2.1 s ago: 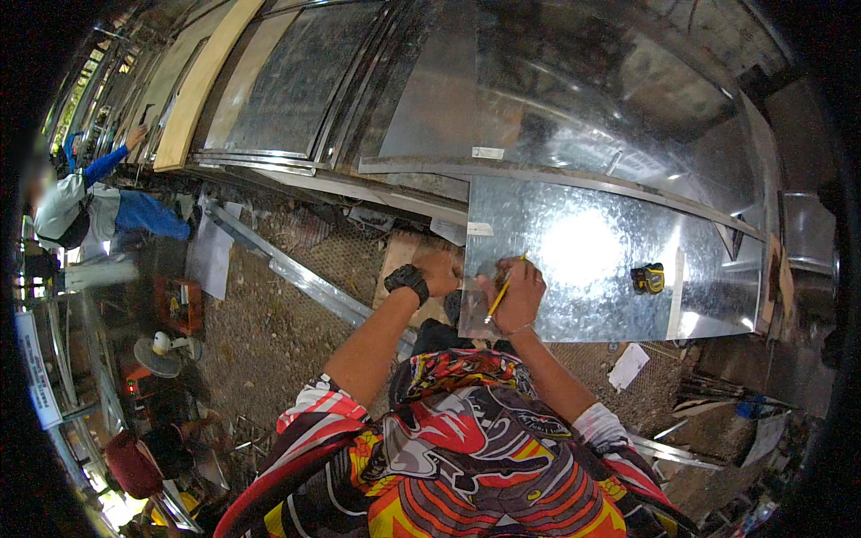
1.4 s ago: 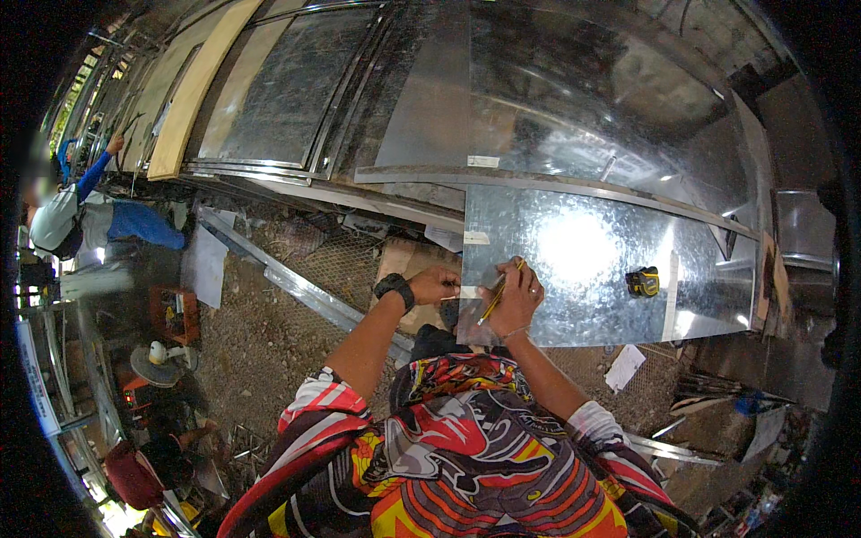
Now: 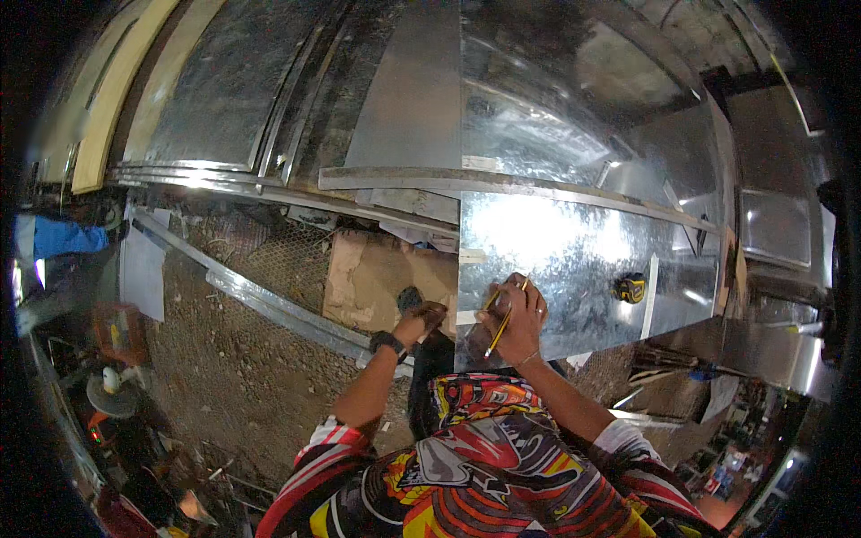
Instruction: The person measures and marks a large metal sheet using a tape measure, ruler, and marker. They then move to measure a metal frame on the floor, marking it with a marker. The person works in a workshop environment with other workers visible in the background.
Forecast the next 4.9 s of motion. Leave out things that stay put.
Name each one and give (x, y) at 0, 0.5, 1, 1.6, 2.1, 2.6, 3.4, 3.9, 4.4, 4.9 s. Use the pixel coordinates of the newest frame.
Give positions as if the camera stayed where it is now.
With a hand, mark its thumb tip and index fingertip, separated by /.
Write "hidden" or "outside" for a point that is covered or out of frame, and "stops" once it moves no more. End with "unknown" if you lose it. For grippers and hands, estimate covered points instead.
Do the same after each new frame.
yellow pencil: (504, 320) (507, 315) (552, 319) (629, 316) (670, 256) hidden hidden (701, 341) (580, 357) (526, 340)
roll of masking tape: hidden hidden (388, 350) (595, 263) (607, 256) stops
try square with black handle: (694, 237) (694, 237) (694, 237) (694, 237) (698, 242) (671, 233) (686, 281) (697, 335) (510, 366) (448, 325)
short strip of masking tape: (467, 317) (473, 317) (489, 308) stops
left hand: (443, 312)/(444, 311) (448, 306)/(464, 304) (389, 346)/(376, 336) (587, 278)/(608, 257) (566, 301)/(570, 270) (535, 361)/(517, 338) (569, 313)/(567, 292) (648, 376)/(650, 323) (473, 338)/(471, 339) (432, 303)/(419, 300)
right hand: (478, 317)/(503, 288) (483, 310)/(498, 281) (534, 313)/(538, 290) (631, 295)/(642, 288) (672, 252)/(679, 243) (669, 246)/(675, 235) (715, 290)/(718, 284) (696, 315)/(692, 320) (558, 340)/(570, 323) (516, 326)/(520, 317)

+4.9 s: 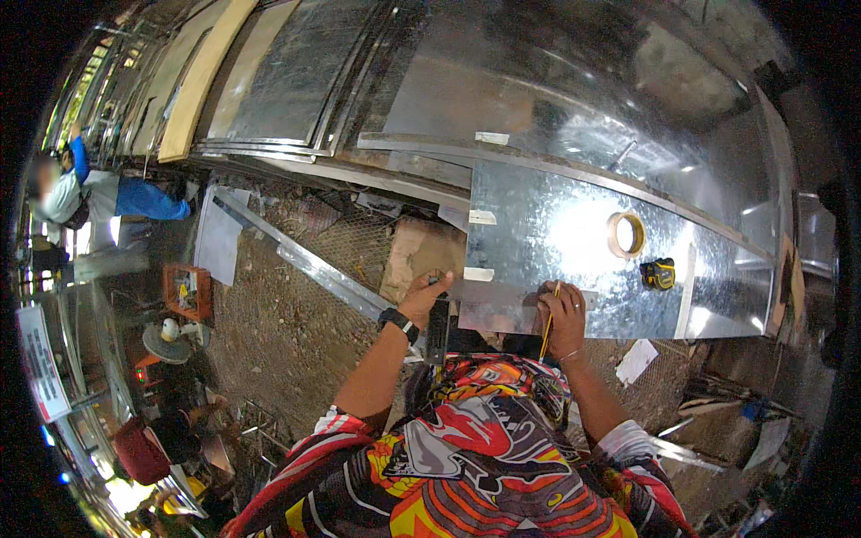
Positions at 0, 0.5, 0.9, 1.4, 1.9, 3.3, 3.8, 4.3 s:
yellow pencil: (549, 324) (554, 321) (558, 322) (565, 328) (571, 329) (586, 330) (553, 269) (583, 278)
try square with black handle: (460, 292) (468, 290) (472, 284) (484, 282) (489, 283) (495, 282) (501, 282) (507, 280)
left hand: (454, 274)/(447, 275) (451, 287)/(454, 276) (457, 277)/(460, 279) (469, 277)/(470, 275) (477, 280)/(478, 280) (482, 275)/(484, 279) (487, 275)/(486, 279) (494, 276)/(491, 272)
right hand: (540, 308)/(544, 299) (546, 305)/(551, 288) (550, 303)/(555, 284) (561, 302)/(565, 286) (566, 306)/(570, 291) (581, 294)/(586, 282) (530, 265)/(530, 260) (561, 269)/(562, 268)

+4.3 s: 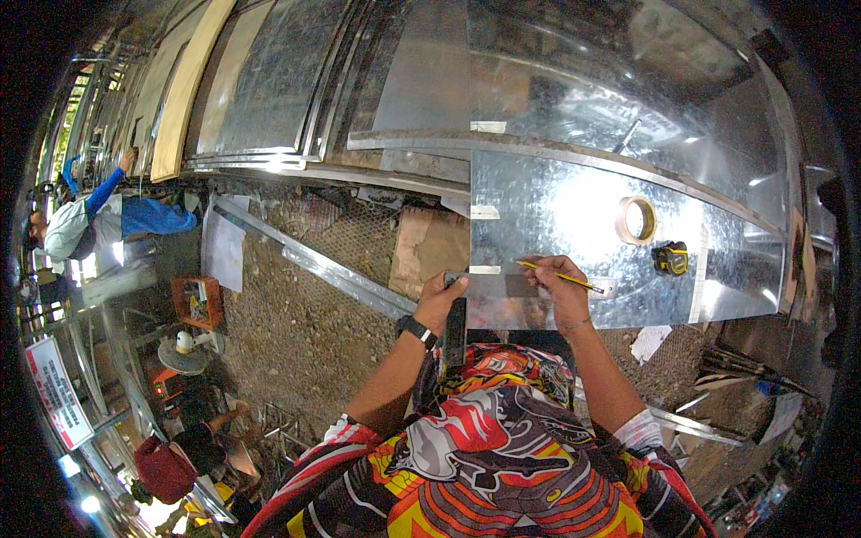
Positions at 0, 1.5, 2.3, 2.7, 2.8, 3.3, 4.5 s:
yellow pencil: (562, 277) (688, 260) (517, 259) (505, 194) (495, 188) (492, 185) (474, 233)
yellow and black tape measure: (670, 258) (673, 258) (506, 271) (491, 205) (488, 205) (483, 198) (489, 190)
try square with black handle: (475, 286) (577, 244) (545, 286) stops
left hand: (468, 279)/(467, 273) (603, 215)/(587, 184) (504, 319)/(499, 321) (487, 315)/(488, 320) (486, 316)/(486, 320) (483, 294)/(472, 297) (460, 305)/(456, 302)
right hand: (538, 269)/(539, 267) (669, 267)/(681, 240) (514, 281)/(505, 255) (502, 210)/(489, 185) (496, 207)/(482, 182) (494, 205)/(474, 177) (488, 242)/(476, 232)

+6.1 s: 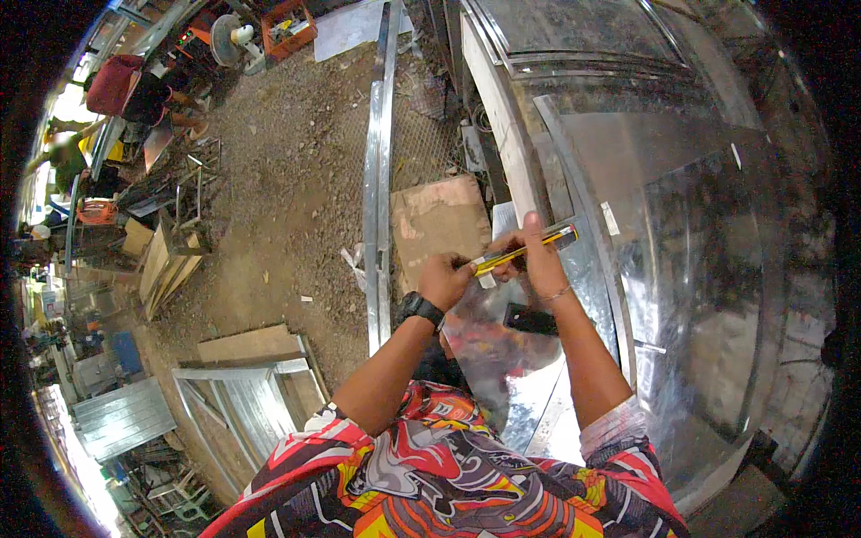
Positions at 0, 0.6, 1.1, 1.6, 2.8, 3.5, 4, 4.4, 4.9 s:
yellow pencil: (527, 247) (523, 241) (519, 241) (545, 244) (589, 426) (525, 407) (480, 351) stops
yellow and black tape measure: (562, 237) (563, 232) (562, 232) (565, 235) (598, 421) (592, 425) stops
try square with black handle: (541, 323) (541, 323) (541, 323) (541, 323) (601, 357) (551, 330) (463, 249) stops
left hand: (473, 267)/(465, 265) (478, 259)/(466, 263) (474, 263)/(467, 261) (475, 263)/(469, 262) (520, 324)/(537, 295) (503, 316)/(516, 278) (447, 233)/(438, 229) (452, 236)/(453, 241) (455, 238)/(454, 243)
right hand: (525, 216)/(504, 245) (484, 252)/(504, 254) (482, 252)/(503, 252) (498, 235)/(503, 235) (600, 408)/(607, 418) (521, 385)/(542, 385) (482, 334)/(494, 325) (485, 339)/(494, 332) (487, 341)/(497, 334)

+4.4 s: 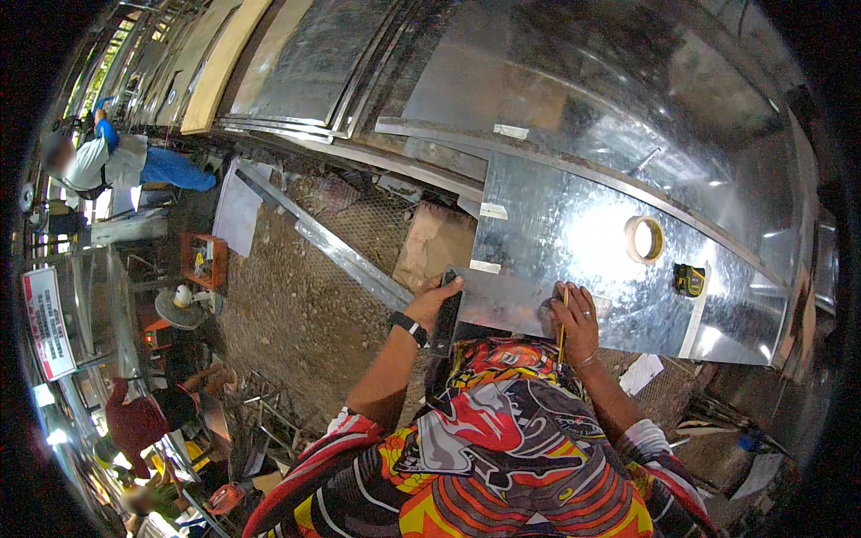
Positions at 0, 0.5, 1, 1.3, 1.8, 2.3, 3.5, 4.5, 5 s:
yellow pencil: (562, 330) (564, 330) (564, 329) (571, 333) (517, 265) (513, 268) (580, 276) (628, 310) (646, 324)
try square with black handle: (467, 286) (469, 287) (471, 285) (470, 284) (465, 282) (465, 282) (468, 286) (589, 267) (586, 246)
left hand: (460, 279)/(465, 279) (463, 278)/(467, 280) (465, 277)/(469, 277) (464, 280)/(466, 273) (463, 275)/(467, 277) (468, 278)/(460, 268) (457, 276)/(454, 281) (582, 271)/(574, 240) (548, 218)/(539, 190)
right hand: (556, 314)/(556, 304) (559, 313)/(560, 302) (560, 311)/(561, 301) (564, 300)/(566, 286) (498, 266)/(493, 262) (496, 271)/(490, 268) (560, 277)/(565, 258) (639, 324)/(643, 304) (642, 326)/(649, 305)

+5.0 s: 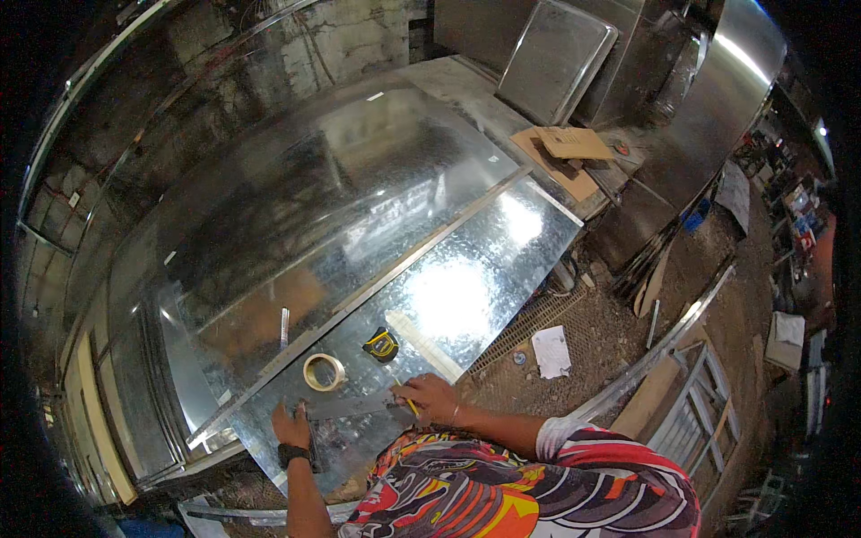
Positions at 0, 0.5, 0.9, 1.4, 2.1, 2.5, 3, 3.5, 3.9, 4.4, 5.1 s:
yellow pencil: (409, 401) (412, 394) (389, 385) (346, 446) hidden hidden hidden hidden hidden hidden hidden
white marker with red label: (284, 327) (284, 327) (289, 302) (233, 442) (282, 499) (256, 446) (269, 460) (269, 462) (270, 460) (269, 461) (263, 453)
left hand: (301, 411)/(282, 402) (298, 349)/(284, 344) (306, 319)/(299, 315) (268, 437)/(278, 433) (346, 511)/(343, 506) (409, 523)/(421, 520) (463, 513)/(474, 513) (461, 509)/(473, 510) (465, 508)/(476, 508) (467, 507)/(479, 508) (384, 513)/(379, 512)
right hand: (408, 406)/(394, 391) (420, 411)/(423, 399) (397, 411)/(398, 399) (347, 444)/(351, 436) (320, 507)/(325, 510) (273, 452)/(270, 444) (284, 465)/(287, 459) (284, 467)/(287, 459) (285, 465)/(287, 458) (284, 466)/(285, 457) (268, 448)/(281, 450)

